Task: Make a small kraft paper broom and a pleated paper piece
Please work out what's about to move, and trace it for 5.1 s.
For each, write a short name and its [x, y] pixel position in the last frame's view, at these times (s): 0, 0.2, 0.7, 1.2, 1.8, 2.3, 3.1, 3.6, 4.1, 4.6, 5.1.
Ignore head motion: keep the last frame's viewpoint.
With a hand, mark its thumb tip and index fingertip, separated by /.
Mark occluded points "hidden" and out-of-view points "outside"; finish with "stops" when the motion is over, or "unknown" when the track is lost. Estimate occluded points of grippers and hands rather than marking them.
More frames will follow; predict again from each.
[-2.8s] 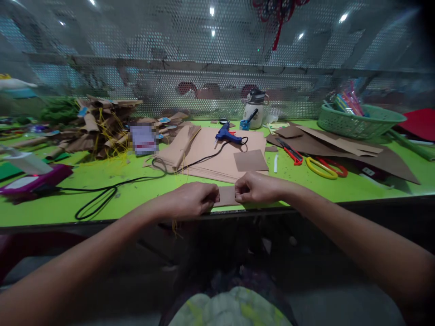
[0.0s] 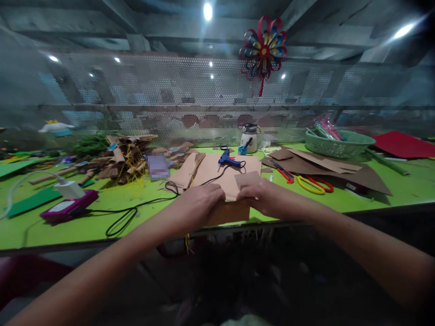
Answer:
brown kraft paper piece for pleating: [228, 212] [229, 220] [229, 226] [228, 225] [229, 226] [229, 226] [231, 223] [230, 228] [231, 225] [230, 230] [226, 211]
left hand: [218, 203]/[219, 208] [222, 208]/[218, 213] [221, 213]/[221, 217] [218, 217]/[218, 222] [215, 223]/[217, 225] [213, 222]/[215, 228] [226, 214]/[221, 221] [224, 218]/[223, 219] [220, 217]/[224, 220] [224, 221]/[223, 225] [216, 203]/[219, 208]
right hand: [244, 199]/[238, 205] [241, 207]/[237, 211] [237, 214]/[233, 218] [237, 214]/[241, 218] [243, 218]/[244, 219] [244, 217]/[242, 218] [241, 224]/[241, 224] [238, 216]/[234, 216] [237, 216]/[234, 219] [240, 220]/[236, 225] [243, 200]/[239, 206]

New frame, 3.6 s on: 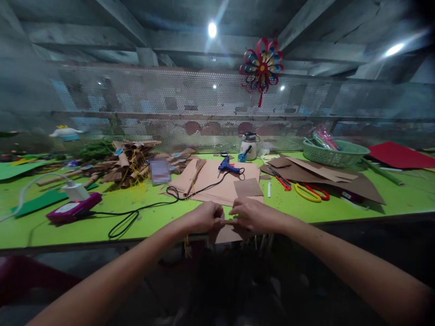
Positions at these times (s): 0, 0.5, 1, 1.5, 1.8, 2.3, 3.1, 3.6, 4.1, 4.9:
brown kraft paper piece for pleating: [228, 233] [229, 230] [229, 234] [224, 215] [224, 215] [224, 220] stops
left hand: [223, 223]/[221, 224] [219, 222]/[223, 224] [223, 226]/[222, 230] [216, 207]/[218, 212] [213, 219]/[214, 223] [212, 231]/[216, 234] [212, 224]/[211, 229] [212, 223]/[212, 227] [211, 224]/[214, 229] [196, 238]/[209, 238]
right hand: [236, 221]/[232, 221] [236, 221]/[232, 224] [239, 225]/[234, 229] [241, 205]/[237, 211] [237, 216]/[236, 220] [241, 226]/[235, 231] [239, 222]/[238, 226] [240, 222]/[237, 223] [238, 222]/[234, 222] [248, 234]/[237, 232]

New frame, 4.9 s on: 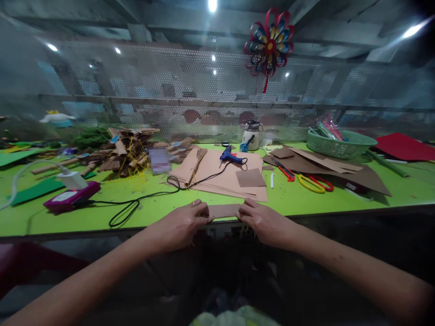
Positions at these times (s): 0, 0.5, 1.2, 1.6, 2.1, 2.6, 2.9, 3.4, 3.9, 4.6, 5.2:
left hand: [198, 227]/[210, 227] [219, 229]/[223, 224] [215, 224]/[214, 225] [220, 216]/[221, 217] [220, 209]/[218, 213] [220, 208]/[218, 214] [216, 210]/[214, 215] [214, 214]/[213, 219] [214, 218]/[214, 220] [215, 223]/[216, 221] [229, 199]/[216, 210]
right hand: [250, 223]/[239, 221] [237, 233]/[231, 226] [240, 219]/[238, 223] [239, 214]/[235, 216] [235, 208]/[232, 211] [233, 208]/[233, 213] [232, 213]/[237, 214] [238, 214]/[239, 215] [238, 214]/[240, 214] [241, 216]/[240, 216] [242, 211]/[235, 207]

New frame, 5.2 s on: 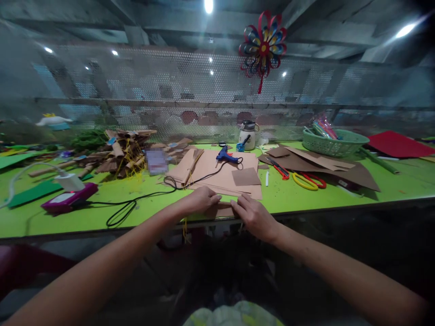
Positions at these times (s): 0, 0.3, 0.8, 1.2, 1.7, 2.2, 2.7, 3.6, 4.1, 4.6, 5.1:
brown kraft paper piece for pleating: [224, 211] [225, 211] [225, 209] [221, 209] [219, 212] [221, 194] [221, 209] stops
left hand: [224, 198]/[212, 209] [226, 204]/[212, 215] [218, 207]/[220, 209] [214, 205]/[216, 208] [210, 207]/[212, 209] [212, 201]/[213, 205] [210, 213]/[212, 218] [211, 211]/[205, 215] [209, 211]/[207, 215] [209, 211]/[206, 214] [209, 212]/[216, 214]
right hand: [237, 209]/[231, 205] [238, 207]/[233, 205] [231, 208]/[230, 210] [231, 207]/[229, 210] [232, 208]/[226, 209] [233, 196]/[227, 201] [234, 209]/[230, 214] [234, 209]/[234, 210] [235, 208]/[234, 210] [235, 209]/[232, 209] [237, 210]/[224, 214]

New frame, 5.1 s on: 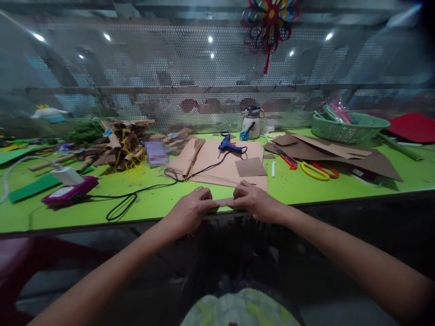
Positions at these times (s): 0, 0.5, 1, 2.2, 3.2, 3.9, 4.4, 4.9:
left hand: [210, 205]/[218, 208] [204, 215]/[215, 213] [216, 207]/[216, 211] [217, 204]/[216, 208] [211, 204]/[207, 211] [201, 213]/[207, 216] [223, 206]/[219, 207] [222, 205]/[219, 205]
right hand: [240, 203]/[227, 207] [249, 210]/[234, 208] [237, 206]/[234, 207] [229, 203]/[228, 206] [239, 203]/[233, 210] [242, 208]/[239, 213] [241, 208]/[233, 208] [232, 204]/[229, 204]

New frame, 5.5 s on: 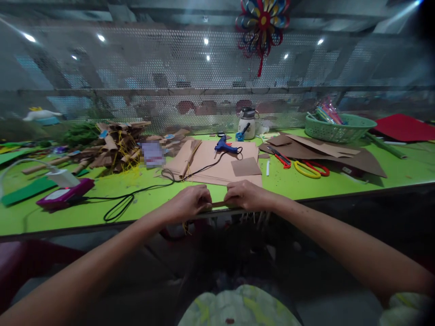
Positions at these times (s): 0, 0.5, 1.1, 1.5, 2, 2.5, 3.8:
brown kraft paper piece for pleating: [218, 205] [218, 195] [222, 203] [223, 204] [223, 203] [224, 202] [220, 204]
left hand: [210, 204]/[209, 207] [209, 195]/[209, 198] [213, 204]/[214, 209] [218, 204]/[217, 208] [216, 203]/[215, 206] [217, 200]/[215, 205] [204, 214]/[219, 206]
right hand: [229, 201]/[225, 205] [232, 193]/[227, 196] [233, 203]/[228, 207] [230, 201]/[229, 206] [232, 200]/[228, 203] [233, 199]/[229, 201] [239, 208]/[224, 204]

